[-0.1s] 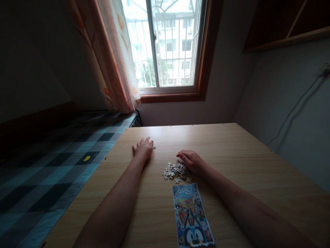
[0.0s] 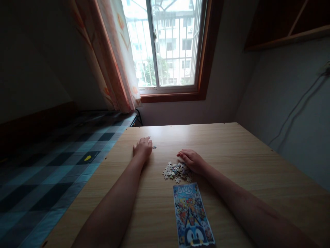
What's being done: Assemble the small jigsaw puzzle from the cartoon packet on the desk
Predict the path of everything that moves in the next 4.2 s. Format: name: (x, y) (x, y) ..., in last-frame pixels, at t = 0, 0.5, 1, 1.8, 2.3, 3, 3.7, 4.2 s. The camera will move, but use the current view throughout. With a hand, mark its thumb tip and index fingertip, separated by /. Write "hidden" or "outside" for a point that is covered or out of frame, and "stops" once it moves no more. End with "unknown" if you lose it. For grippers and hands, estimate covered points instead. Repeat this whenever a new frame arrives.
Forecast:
small jigsaw piece: (155, 147) (155, 145) (156, 143) (153, 140) (152, 138) stops
left hand: (150, 141)/(149, 138) (155, 149)/(155, 148) (156, 144)/(156, 143) (158, 142)/(153, 139) (160, 144)/(155, 141) (159, 143)/(155, 140) stops

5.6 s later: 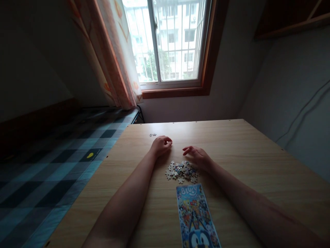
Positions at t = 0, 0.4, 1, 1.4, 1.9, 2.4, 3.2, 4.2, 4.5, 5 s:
small dark jigsaw piece: hidden hidden (180, 164) (182, 159) (184, 150) (177, 157) (148, 151) (145, 144) stops
left hand: (171, 142)/(172, 143) (172, 144)/(174, 144) (173, 162)/(176, 160) (174, 165)/(174, 165) (173, 161)/(175, 162) (177, 160)/(178, 158) (145, 148)/(147, 147) (149, 150)/(144, 144) stops
right hand: (190, 147)/(184, 155) (186, 152)/(183, 156) (181, 167)/(180, 164) (183, 159)/(183, 159) (186, 152)/(185, 148) (181, 158)/(178, 151) (189, 152)/(185, 149) (189, 153)/(183, 151) stops

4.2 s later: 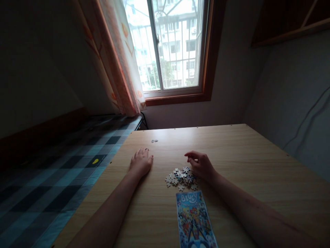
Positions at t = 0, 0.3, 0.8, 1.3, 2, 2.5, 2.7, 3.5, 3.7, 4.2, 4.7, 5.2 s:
small dark jigsaw piece: (147, 149) (147, 150) (146, 149) (147, 141) (149, 141) stops
left hand: (151, 156)/(147, 150) (151, 156)/(149, 152) (151, 156)/(146, 151) (150, 145)/(146, 141) (152, 145)/(148, 142) (152, 145)/(149, 142) (153, 145)/(148, 142) (152, 145)/(149, 141) (152, 145)/(149, 141) (151, 142)/(147, 140) (159, 145)/(155, 152) (159, 145)/(156, 152)
right hand: (190, 159)/(184, 156) (189, 159)/(184, 157) (189, 159)/(184, 157) (190, 159)/(184, 157) (189, 160)/(184, 157) (189, 160)/(184, 158) (189, 160)/(184, 158) (189, 160)/(184, 158) (189, 160)/(184, 158) (189, 159)/(184, 156) (188, 165)/(184, 165) (188, 171)/(184, 168)

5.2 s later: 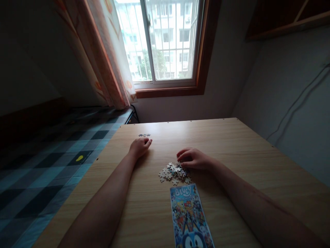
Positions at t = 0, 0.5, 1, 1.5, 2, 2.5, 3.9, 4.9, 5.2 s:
small blue and white jigsaw piece: hidden hidden hidden (179, 161) (181, 157) (181, 157) (180, 153) (179, 151) (177, 148)
left hand: (151, 140)/(147, 147) (152, 140)/(148, 147) (151, 140)/(148, 147) (152, 140)/(148, 147) (152, 140)/(148, 146) (164, 148)/(159, 152) (168, 149)/(164, 152) (166, 157)/(163, 157) (161, 159)/(161, 158)
right hand: (181, 165)/(177, 163) (181, 153)/(180, 155) (182, 156)/(180, 160) (183, 159)/(177, 160) (184, 157)/(177, 156) (186, 157)/(178, 156) (183, 152)/(181, 152) (184, 151)/(179, 151) (183, 150)/(177, 148)

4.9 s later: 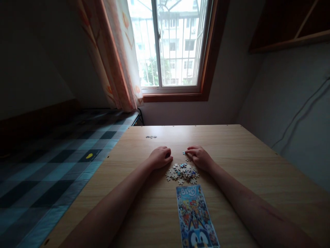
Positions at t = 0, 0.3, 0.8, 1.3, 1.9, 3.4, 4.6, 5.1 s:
small blue and white jigsaw piece: (184, 153) (183, 151) (163, 138) (159, 138) stops
left hand: (172, 158)/(169, 158) (167, 160)/(167, 159) (165, 159)/(167, 159) (163, 158)/(166, 158) (164, 158)/(166, 158) (167, 159)/(168, 159) (167, 172)/(173, 162) (168, 171)/(173, 162)
right hand: (189, 154)/(184, 153) (188, 152)/(182, 151) (166, 141)/(162, 138) (162, 140)/(158, 140) (161, 140)/(158, 138) (166, 137)/(163, 134) (189, 159)/(185, 157) (178, 181)/(177, 176)

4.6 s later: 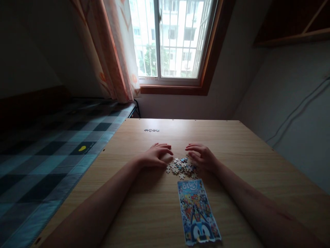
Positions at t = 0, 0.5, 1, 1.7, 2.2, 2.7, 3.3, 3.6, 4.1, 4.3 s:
left hand: (167, 166)/(172, 156) (168, 165)/(172, 156) (169, 165)/(172, 155) (170, 166)/(172, 155) (170, 166)/(173, 156) (168, 163)/(173, 156) (168, 160)/(172, 156) stops
right hand: (189, 153)/(185, 151) (178, 175)/(177, 170) (179, 170)/(177, 168) (182, 173)/(181, 169) (184, 164)/(182, 165) (189, 164)/(182, 165) (195, 152)/(189, 152) (196, 159)/(191, 155) (193, 170)/(190, 165) (195, 164)/(192, 160)

